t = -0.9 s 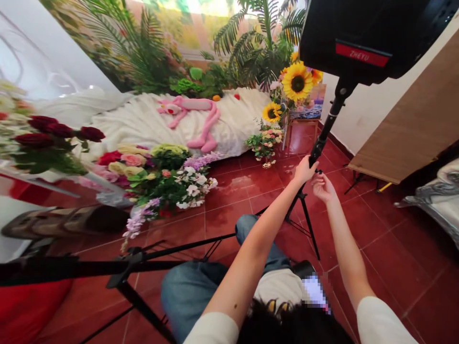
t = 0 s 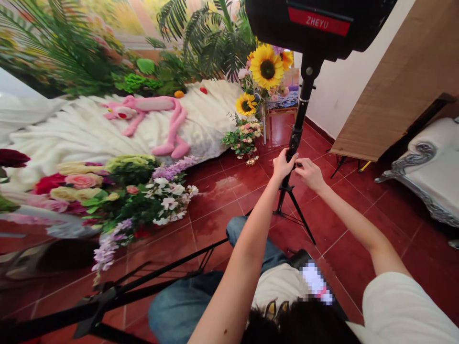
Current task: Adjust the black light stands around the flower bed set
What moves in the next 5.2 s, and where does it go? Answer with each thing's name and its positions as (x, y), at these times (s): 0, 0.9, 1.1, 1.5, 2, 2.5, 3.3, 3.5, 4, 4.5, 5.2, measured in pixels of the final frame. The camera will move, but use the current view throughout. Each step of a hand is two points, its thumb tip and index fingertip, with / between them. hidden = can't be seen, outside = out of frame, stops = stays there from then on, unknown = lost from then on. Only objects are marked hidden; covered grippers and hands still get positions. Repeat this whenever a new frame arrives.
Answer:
black light stand with rectangular LED panel: (293, 145) (292, 144) (292, 142) (293, 140) (294, 140) (294, 140) (294, 141) (294, 141) (295, 141) (296, 150) (128, 342)
right hand: (297, 170)/(297, 174) (289, 142)/(289, 138) (290, 128)/(291, 124) (297, 104)/(294, 102) (301, 166)/(304, 163) (300, 158)/(299, 170) (295, 164)/(302, 171) (296, 164)/(300, 170) (300, 157)/(300, 176) (302, 160)/(299, 179) (184, 262)/(203, 268)

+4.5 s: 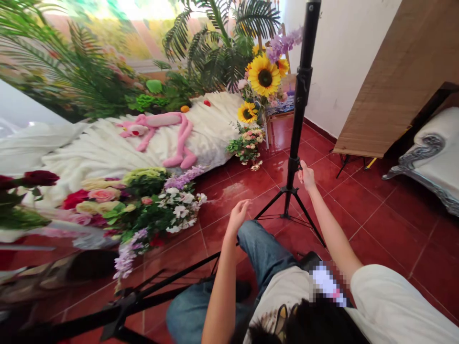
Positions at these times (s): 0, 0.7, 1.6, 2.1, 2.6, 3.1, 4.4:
black light stand with rectangular LED panel: (294, 151) (150, 333) stops
left hand: (250, 201)/(251, 202) outside outside outside outside outside outside
right hand: (303, 160)/(301, 179) (196, 266)/(215, 272) outside outside outside/(20, 311) outside unknown

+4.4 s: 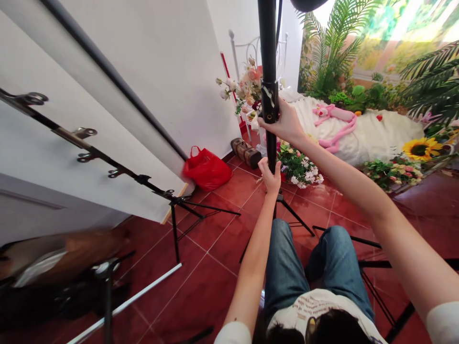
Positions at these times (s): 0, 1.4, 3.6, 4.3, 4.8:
black light stand with round reflector lamp: (271, 148) (273, 163) (276, 162) (363, 213) (363, 213)
black light stand with rectangular LED panel: (446, 265) (446, 265) (446, 265) (446, 265) outside
left hand: (279, 163)/(271, 160) (280, 168)/(272, 165) (282, 167)/(273, 168) (334, 205)/(328, 199) outside
right hand: (258, 118)/(263, 103) (267, 179)/(268, 157) (284, 162)/(278, 169) (433, 278)/(434, 272) outside

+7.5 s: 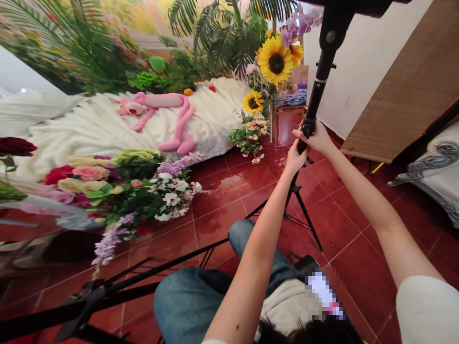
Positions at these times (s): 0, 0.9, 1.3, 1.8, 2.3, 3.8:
black light stand with rectangular LED panel: (303, 140) (303, 140) (303, 140) (303, 141) (304, 140) (230, 257)
left hand: (309, 147)/(307, 142) (312, 146)/(308, 149) (312, 146)/(308, 148) (313, 145)/(308, 148) (314, 147)/(307, 149) outside
right hand: (293, 131)/(300, 123) (312, 155)/(312, 173) (303, 172)/(310, 181) (306, 164)/(318, 168) (307, 161)/(313, 170) outside/(47, 306)

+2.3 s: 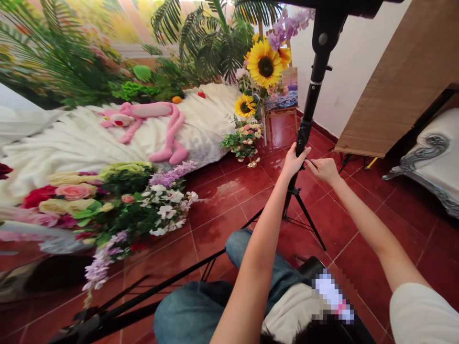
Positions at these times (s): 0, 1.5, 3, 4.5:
black light stand with rectangular LED panel: (301, 141) (228, 278) stops
left hand: (311, 147)/(304, 150) outside outside outside
right hand: (304, 161)/(311, 170) outside unknown

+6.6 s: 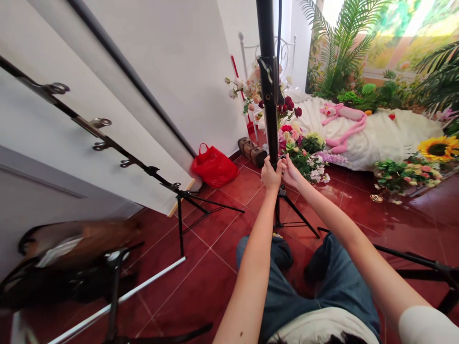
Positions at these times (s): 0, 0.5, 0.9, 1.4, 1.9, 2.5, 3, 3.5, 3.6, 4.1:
black light stand with round reflector lamp: (273, 148) (273, 148) (274, 150) (283, 153) outside stops
black light stand with rectangular LED panel: (441, 274) (441, 274) (441, 274) (441, 274) (441, 274) outside outside outside outside outside
left hand: (279, 160)/(271, 157) (279, 160)/(271, 156) (279, 160)/(271, 157) (279, 160)/(269, 157) (367, 193)/(360, 186) outside outside outside outside outside
right hand: (283, 151)/(280, 164) (279, 147)/(281, 160) (280, 148)/(286, 159) (344, 217)/(343, 220) outside outside outside outside outside outside

